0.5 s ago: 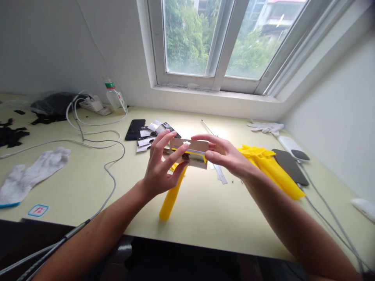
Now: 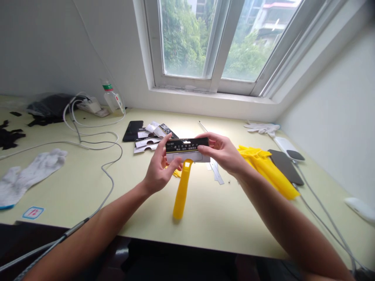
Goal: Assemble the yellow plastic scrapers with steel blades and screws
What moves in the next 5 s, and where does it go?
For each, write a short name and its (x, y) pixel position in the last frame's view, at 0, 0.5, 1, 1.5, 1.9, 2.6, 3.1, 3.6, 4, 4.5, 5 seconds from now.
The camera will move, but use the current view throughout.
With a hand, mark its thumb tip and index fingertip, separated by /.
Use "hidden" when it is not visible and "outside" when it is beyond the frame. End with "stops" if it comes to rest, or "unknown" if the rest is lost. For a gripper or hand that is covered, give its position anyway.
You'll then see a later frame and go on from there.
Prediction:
assembled yellow scraper: (183, 185) (182, 197) (205, 120) (217, 121) stops
black and white cardboard sleeve: (188, 150) (193, 163) (221, 116) (230, 122) stops
yellow plastic scraper handle: (253, 165) (253, 165) (253, 165) (253, 165) (245, 173) hidden (152, 150) (171, 156) (176, 158) (183, 164) (193, 181)
steel scraper blade: hidden hidden (213, 172) (213, 172) (213, 172) (213, 172) (213, 172) (218, 175) (218, 173) (216, 160) (213, 159)
left hand: (181, 160)/(172, 136) (181, 156)/(180, 148) (175, 158)/(179, 153) (176, 158)/(180, 155) (174, 156)/(177, 153) (190, 178)/(195, 155) (168, 149)/(167, 143) (176, 152)/(175, 146) (178, 154)/(178, 147) (186, 161)/(186, 153) (197, 181)/(201, 170)
right hand: (198, 149)/(194, 142) (198, 156)/(196, 158) (225, 117)/(227, 116) (231, 114)/(234, 115) (242, 144)/(241, 143) (221, 156)/(230, 151) (201, 156)/(197, 153) (216, 173)/(209, 163) (217, 169)/(213, 156) (213, 155)/(212, 140) (204, 153)/(201, 137)

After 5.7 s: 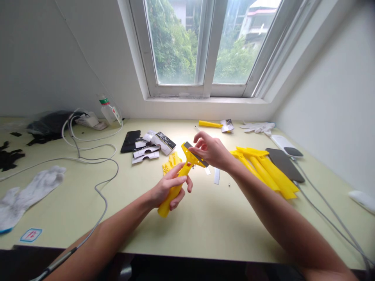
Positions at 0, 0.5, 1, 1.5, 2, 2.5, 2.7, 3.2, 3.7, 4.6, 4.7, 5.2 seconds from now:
yellow plastic scraper handle: (179, 182) (178, 182) (178, 182) (177, 182) (177, 182) (176, 181) (176, 180) (163, 169) (164, 169) (170, 174) (171, 175) (172, 177)
steel scraper blade: (196, 154) (194, 153) (197, 154) (196, 153) (195, 154) (194, 152) (193, 152) (166, 139) (169, 140) (180, 146) (182, 146) (185, 149)
yellow plastic clamp plate: hidden hidden hidden hidden hidden hidden hidden (177, 181) (179, 181) (208, 147) (208, 147) (209, 150)
left hand: (187, 177)/(191, 168) (187, 176)/(191, 169) (187, 177)/(189, 167) (187, 177)/(189, 168) (186, 177)/(189, 168) (185, 175)/(189, 167) (185, 174)/(188, 167) (170, 159)/(171, 155) (172, 160)/(173, 156) (178, 165)/(181, 161) (179, 166)/(182, 161) (182, 169)/(184, 162)
right hand: (190, 150)/(195, 146) (194, 151)/(195, 146) (195, 152)/(194, 145) (195, 151)/(196, 145) (194, 152)/(194, 144) (193, 150)/(193, 145) (193, 149)/(193, 144) (182, 174)/(186, 175) (181, 180)/(184, 178) (204, 147)/(204, 153) (205, 148)/(203, 150) (205, 150)/(199, 142)

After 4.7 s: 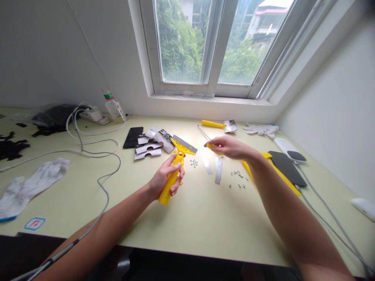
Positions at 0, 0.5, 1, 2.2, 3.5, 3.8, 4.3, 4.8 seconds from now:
yellow plastic scraper handle: (173, 173) (174, 174) (180, 180) (179, 178) (168, 189) (168, 189) (168, 189) (167, 197)
steel scraper blade: (185, 144) (188, 147) (198, 149) (195, 149) (183, 155) (183, 156) (184, 156) hidden
yellow plastic clamp plate: (211, 146) (212, 150) (197, 152) (194, 153) (180, 160) (181, 160) (181, 160) (190, 171)
left hand: (182, 164)/(184, 159) (184, 167)/(186, 160) (190, 173)/(191, 166) (188, 172)/(191, 164) (181, 159)/(180, 166) (182, 159)/(180, 166) (182, 159)/(181, 166) (191, 168)/(186, 175)
right hand: (208, 147)/(206, 149) (208, 149)/(202, 141) (193, 151)/(193, 147) (191, 150)/(196, 151) (198, 164)/(197, 164) (199, 163)/(198, 166) (198, 163)/(196, 164) (187, 162)/(189, 159)

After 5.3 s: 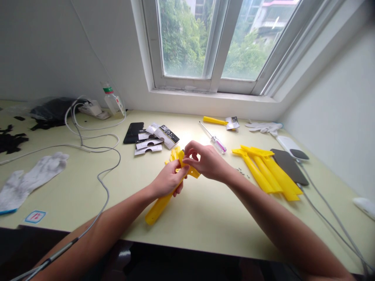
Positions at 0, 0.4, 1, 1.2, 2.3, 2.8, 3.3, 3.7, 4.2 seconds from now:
yellow plastic scraper handle: (168, 193) (167, 193) (167, 189) (177, 168) (164, 172) stops
steel scraper blade: hidden hidden (193, 159) (196, 158) hidden hidden (175, 137) stops
yellow plastic clamp plate: (190, 168) (190, 167) (191, 164) (193, 161) (175, 144) stops
small steel screw: hidden hidden hidden hidden hidden hidden hidden (224, 157) (208, 157)
left hand: (192, 164)/(187, 172) (192, 165)/(186, 174) (191, 166)/(187, 159) (190, 170)/(188, 150) (178, 152)/(179, 146) (179, 152)/(177, 153) (178, 149)/(174, 156) stops
right hand: (186, 160)/(188, 157) (186, 159)/(187, 152) (185, 160)/(190, 160) (187, 155)/(193, 157) (233, 173)/(234, 169) (234, 171)/(233, 168) (235, 169)/(232, 167) (226, 161)/(229, 162) (208, 157)/(211, 158)

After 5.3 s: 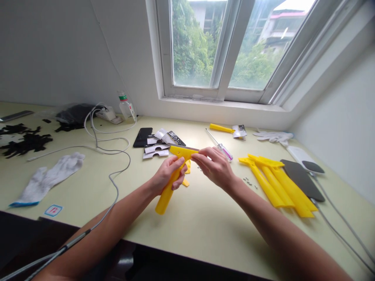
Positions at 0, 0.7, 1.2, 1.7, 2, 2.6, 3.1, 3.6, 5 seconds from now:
steel scraper blade: (185, 148) (186, 151) (182, 149) (181, 148) (180, 147) (181, 148) (181, 148) (177, 147) (174, 147)
yellow plastic clamp plate: (183, 152) (184, 156) (181, 154) (181, 153) (180, 152) (180, 153) (180, 153) (177, 152) (174, 151)
small steel screw: (192, 157) (191, 158) (188, 156) (188, 155) (187, 154) (188, 156) (191, 164) (193, 162) (182, 152)
screwdriver with clear purple handle: (220, 145) (220, 145) (220, 146) (237, 133) (254, 135) (245, 139) (237, 157) (252, 150) (225, 145)
left hand: (185, 158)/(184, 167) (188, 165)/(188, 168) (186, 163)/(184, 165) (186, 161)/(184, 165) (186, 160)/(183, 164) (187, 161)/(184, 163) (187, 160)/(183, 164) (186, 158)/(181, 162) (183, 157)/(176, 160)
right hand: (196, 160)/(193, 159) (193, 158)/(193, 152) (225, 154)/(228, 154) (246, 122)/(249, 124) (303, 106)/(287, 114) (311, 114)/(291, 118) (249, 144)/(257, 139) (337, 116)/(294, 129) (239, 144)/(246, 134)

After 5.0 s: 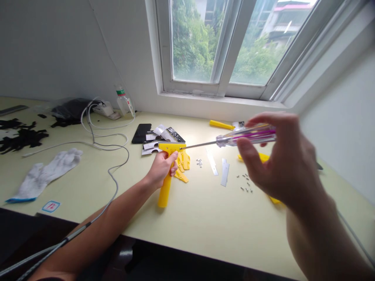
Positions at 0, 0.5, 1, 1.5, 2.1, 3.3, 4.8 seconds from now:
yellow plastic scraper handle: (167, 176) (165, 171) stops
steel scraper blade: (173, 143) (167, 139) stops
yellow plastic clamp plate: (172, 147) (166, 143) stops
small steel screw: (180, 148) (177, 143) (174, 143) stops
screwdriver with clear purple handle: (226, 140) (219, 141) (217, 144) (217, 143) (220, 141) (221, 140) (221, 134)
left hand: (182, 153)/(175, 157) (175, 149)/(170, 152) (175, 148)/(169, 150) (174, 146)/(169, 150) (174, 146)/(169, 151) (175, 146)/(169, 152) (155, 139)/(169, 152)
right hand: (240, 140)/(248, 129) (235, 141)/(237, 128) (238, 156)/(232, 143) (238, 150)/(241, 135) (238, 140)/(241, 128) (237, 136)/(240, 123) (238, 128)/(238, 122)

